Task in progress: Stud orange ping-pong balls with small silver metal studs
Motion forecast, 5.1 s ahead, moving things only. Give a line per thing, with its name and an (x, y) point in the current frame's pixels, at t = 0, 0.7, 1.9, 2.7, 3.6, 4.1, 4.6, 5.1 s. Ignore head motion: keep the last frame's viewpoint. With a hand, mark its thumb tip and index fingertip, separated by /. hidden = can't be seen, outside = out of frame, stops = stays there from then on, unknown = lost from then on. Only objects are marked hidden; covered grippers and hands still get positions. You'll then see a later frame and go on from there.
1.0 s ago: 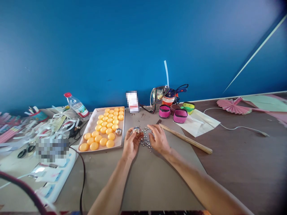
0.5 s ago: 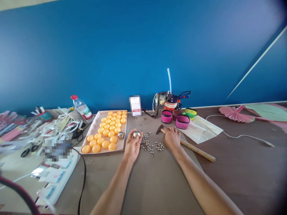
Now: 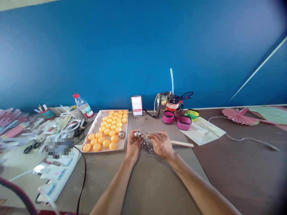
left hand: (142, 138)/(136, 132) (144, 138)/(140, 132) (137, 134)/(139, 130) (132, 132)/(139, 130) (136, 133)/(139, 132) stops

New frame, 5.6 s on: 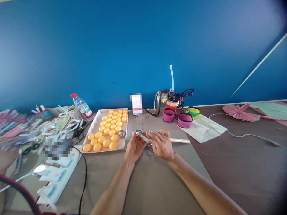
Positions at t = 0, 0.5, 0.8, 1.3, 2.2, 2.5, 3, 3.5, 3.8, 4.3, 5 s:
wooden-handled hammer: (167, 139) (167, 138) (168, 138) (167, 138) (167, 139) (166, 139) (167, 139) (167, 138) (167, 137) (168, 138) (174, 137)
left hand: (135, 131)/(141, 132) (136, 132)/(140, 130) (136, 132)/(140, 130) (135, 132)/(141, 130) (133, 131)/(139, 131) (134, 132)/(138, 129) (135, 132)/(140, 132) (138, 133)/(139, 130) (140, 134)/(138, 129) (143, 136)/(140, 130) (137, 133)/(136, 128)
right hand: (153, 139)/(147, 134) (154, 137)/(150, 134) (155, 138)/(150, 134) (155, 138)/(150, 135) (154, 139)/(149, 135) (154, 139)/(150, 135) (153, 139)/(148, 135) (155, 138)/(151, 134) (155, 137)/(151, 133) (155, 137)/(151, 133) (158, 132)/(156, 128)

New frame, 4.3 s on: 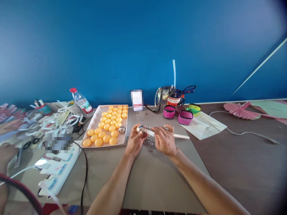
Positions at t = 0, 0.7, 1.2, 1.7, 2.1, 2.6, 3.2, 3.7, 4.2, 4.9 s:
partly studded orange ping-pong ball: (140, 129) (137, 128) stops
wooden-handled hammer: (168, 134) (174, 133) (185, 137) (185, 138) (185, 138) (185, 138) (179, 136) stops
left hand: (143, 132)/(139, 126) (136, 129)/(136, 124) (139, 131)/(135, 124) (139, 131)/(135, 124) (135, 129)/(132, 123) (140, 130)/(135, 124) (136, 129)/(133, 124) (136, 129)/(133, 124) (135, 129)/(133, 124) (138, 130)/(134, 124)
right hand: (155, 134)/(150, 130) (157, 128)/(155, 125) (164, 127)/(163, 124) (151, 132)/(147, 126) (153, 132)/(148, 129) (152, 129)/(148, 127) (162, 132)/(157, 134) (161, 132)/(153, 130) (170, 125)/(164, 125) (154, 132)/(148, 128)

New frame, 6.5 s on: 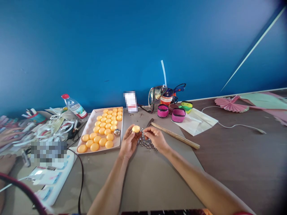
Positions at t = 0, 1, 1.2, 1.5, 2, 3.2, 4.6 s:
partly studded orange ping-pong ball: (136, 129) (139, 131) (139, 131) (139, 130) (139, 130) (140, 132) (130, 128)
left hand: (135, 132)/(134, 125) (137, 133)/(139, 128) (137, 133)/(139, 128) (137, 133)/(139, 128) (137, 133)/(139, 129) (139, 134)/(140, 129) (129, 130)/(129, 129)
right hand: (145, 133)/(144, 132) (144, 133)/(144, 133) (144, 134)/(144, 134) (144, 134)/(144, 134) (144, 133)/(145, 134) (144, 133)/(146, 133) (141, 182)/(135, 164)

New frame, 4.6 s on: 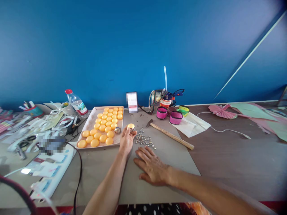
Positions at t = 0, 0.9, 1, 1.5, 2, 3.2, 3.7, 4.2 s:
left hand: (130, 128)/(129, 127) (130, 128)/(130, 127) (130, 128)/(130, 127) (132, 128)/(132, 126) (134, 129)/(134, 125) (136, 129)/(136, 126) stops
right hand: (139, 177)/(134, 160) (138, 137)/(137, 134) (138, 136)/(138, 136) (140, 131)/(139, 131) (140, 130)/(140, 129) (140, 130)/(140, 131) stops

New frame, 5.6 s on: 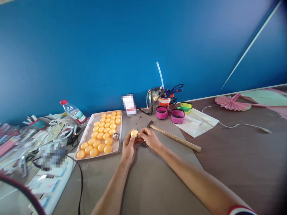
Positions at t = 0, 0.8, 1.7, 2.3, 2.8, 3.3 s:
right hand: (139, 133)/(141, 135) (143, 138)/(143, 139) (141, 134)/(141, 135) (141, 132)/(141, 133) (140, 134)/(140, 133) (137, 137)/(138, 136)

